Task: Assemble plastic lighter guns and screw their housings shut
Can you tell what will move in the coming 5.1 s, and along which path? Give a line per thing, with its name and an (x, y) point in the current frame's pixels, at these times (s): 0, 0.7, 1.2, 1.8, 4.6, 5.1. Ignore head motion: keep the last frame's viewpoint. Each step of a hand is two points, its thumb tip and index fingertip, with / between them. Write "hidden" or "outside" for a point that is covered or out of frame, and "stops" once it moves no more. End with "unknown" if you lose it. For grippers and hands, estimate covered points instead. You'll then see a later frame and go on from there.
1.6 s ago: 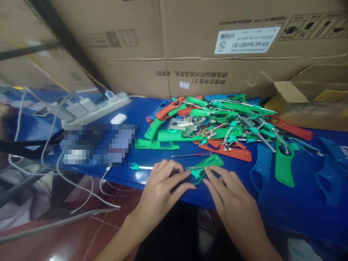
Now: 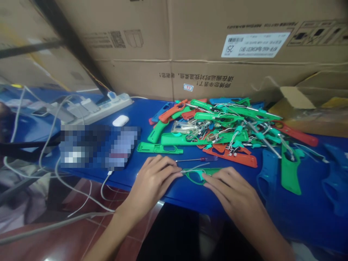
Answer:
green lighter body with metal barrel: (195, 175) (197, 173) (196, 175) (197, 172) (221, 177) (221, 177)
left hand: (181, 174)/(183, 174) (180, 172)/(184, 171) (181, 173)/(185, 171) (191, 182)/(192, 163) (206, 171)/(217, 168) (206, 174)/(214, 170)
right hand: (210, 185)/(201, 179) (212, 179)/(205, 168) (208, 179)/(203, 171) (207, 178)/(204, 170) outside unknown

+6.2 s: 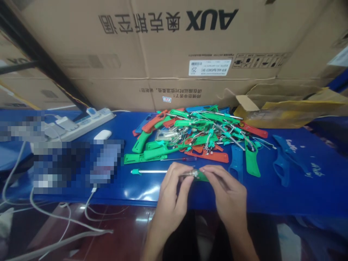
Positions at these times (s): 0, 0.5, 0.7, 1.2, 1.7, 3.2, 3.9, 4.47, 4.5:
green lighter body with metal barrel: (188, 173) (188, 173) (188, 173) (188, 173) (188, 173) (188, 173) (194, 176) (190, 175) (190, 174)
clear fuel tank: (190, 173) (191, 176) (188, 175) (192, 176) (196, 179) (202, 181) (209, 176) (201, 173) (201, 173)
left hand: (188, 177)/(194, 172) (191, 180)/(197, 174) (188, 178)/(195, 173) (190, 179)/(197, 174) (191, 181)/(202, 174) (194, 185)/(201, 182) (193, 167)/(193, 170) (188, 173)/(193, 175) (188, 173)/(193, 175)
right hand: (205, 171)/(202, 170) (204, 176)/(203, 172) (203, 178)/(204, 169) (204, 178)/(206, 174) (207, 180)/(209, 176) (200, 185)/(194, 178) (209, 178)/(205, 172) (203, 176)/(199, 173) (203, 176)/(199, 173)

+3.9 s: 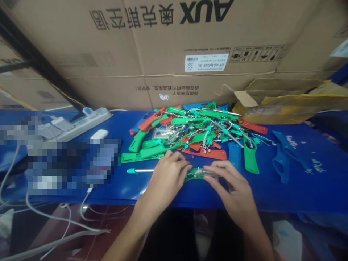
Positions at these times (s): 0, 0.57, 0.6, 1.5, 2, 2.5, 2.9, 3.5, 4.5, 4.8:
green lighter body with metal barrel: (191, 174) (187, 174) (187, 173) (188, 171) (188, 171) (188, 172) (188, 172) (186, 176) (182, 175) (181, 175)
clear fuel tank: (207, 173) (199, 171) (198, 171) (202, 173) (200, 172) (199, 173) (198, 173) (197, 176) (199, 171) (198, 170)
left hand: (190, 165)/(191, 167) (185, 171)/(190, 173) (185, 171)/(190, 172) (186, 171)/(190, 173) (186, 172)/(191, 174) (186, 171)/(192, 174) (186, 172)/(192, 174) (187, 172)/(191, 177) (180, 184)/(182, 173) (181, 184)/(180, 174)
right hand: (207, 175)/(203, 169) (201, 174)/(196, 170) (201, 174)/(196, 171) (201, 176)/(197, 172) (201, 176)/(195, 172) (201, 176)/(195, 175) (199, 177)/(192, 173) (197, 179)/(189, 174) (202, 171)/(195, 168) (201, 169)/(194, 169)

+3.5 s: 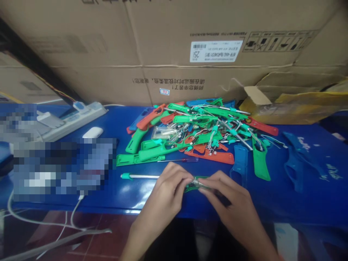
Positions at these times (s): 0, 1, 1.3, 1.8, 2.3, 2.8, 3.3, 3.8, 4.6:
green lighter body with metal barrel: (191, 185) (185, 183) (185, 182) (185, 181) (186, 181) (187, 182) (187, 183) (186, 183) (193, 181)
clear fuel tank: (202, 184) (204, 177) (204, 175) (202, 176) (202, 178) (202, 177) (203, 178) (202, 178) (206, 178)
left hand: (191, 178)/(195, 185) (183, 191)/(185, 179) (184, 192)/(183, 180) (183, 190)/(183, 178) (182, 190)/(186, 178) (183, 192)/(186, 180) (185, 194)/(187, 181) (184, 193)/(186, 180) (194, 191)/(192, 179)
right hand: (202, 187)/(194, 182) (208, 177)/(199, 173) (207, 175)/(198, 174) (208, 175)/(198, 171) (213, 178)/(201, 173) (215, 177)/(198, 174) (216, 182)/(200, 177) (208, 193)/(201, 174) (223, 191)/(204, 178)

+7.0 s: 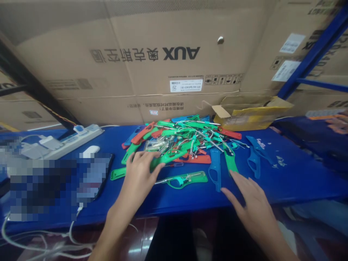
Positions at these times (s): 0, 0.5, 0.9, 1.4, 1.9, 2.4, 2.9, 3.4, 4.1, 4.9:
green housing cover half: (231, 161) (217, 170) (204, 178) (185, 190) (199, 179) (187, 179) (187, 182) (187, 183) stops
left hand: (161, 161)/(161, 157) (152, 163)/(152, 156) (194, 208)/(184, 164) (165, 182)/(169, 178) (176, 180)/(181, 171) (163, 183)/(169, 174) (164, 184)/(170, 177) (159, 184)/(165, 179) (161, 186)/(168, 180) (163, 184)/(168, 178)

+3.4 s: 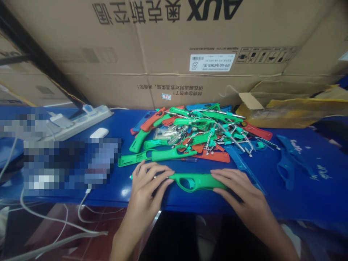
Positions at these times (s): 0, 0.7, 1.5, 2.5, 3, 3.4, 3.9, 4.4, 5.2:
green lighter body with metal barrel: (190, 182) (190, 183) (192, 182) (188, 175) (208, 177) (233, 209) (222, 206) (218, 198) (219, 170)
green housing cover half: (200, 181) (199, 182) (200, 181) (197, 176) (213, 190) (234, 228) (220, 223) (215, 221) (214, 189)
left hand: (168, 179)/(176, 174) (170, 180)/(178, 175) (172, 179)/(179, 173) (165, 187)/(129, 174) (198, 160)/(214, 164) (228, 189)/(239, 206) (226, 194)/(231, 206) (219, 182)/(229, 201) (204, 176)/(227, 200)
right hand: (216, 188)/(209, 176) (213, 191)/(208, 178) (218, 192)/(207, 180) (220, 190)/(212, 181) (215, 211)/(207, 195) (319, 153)/(250, 143) (246, 145)/(228, 152) (223, 167)/(207, 175) (242, 154)/(219, 149)

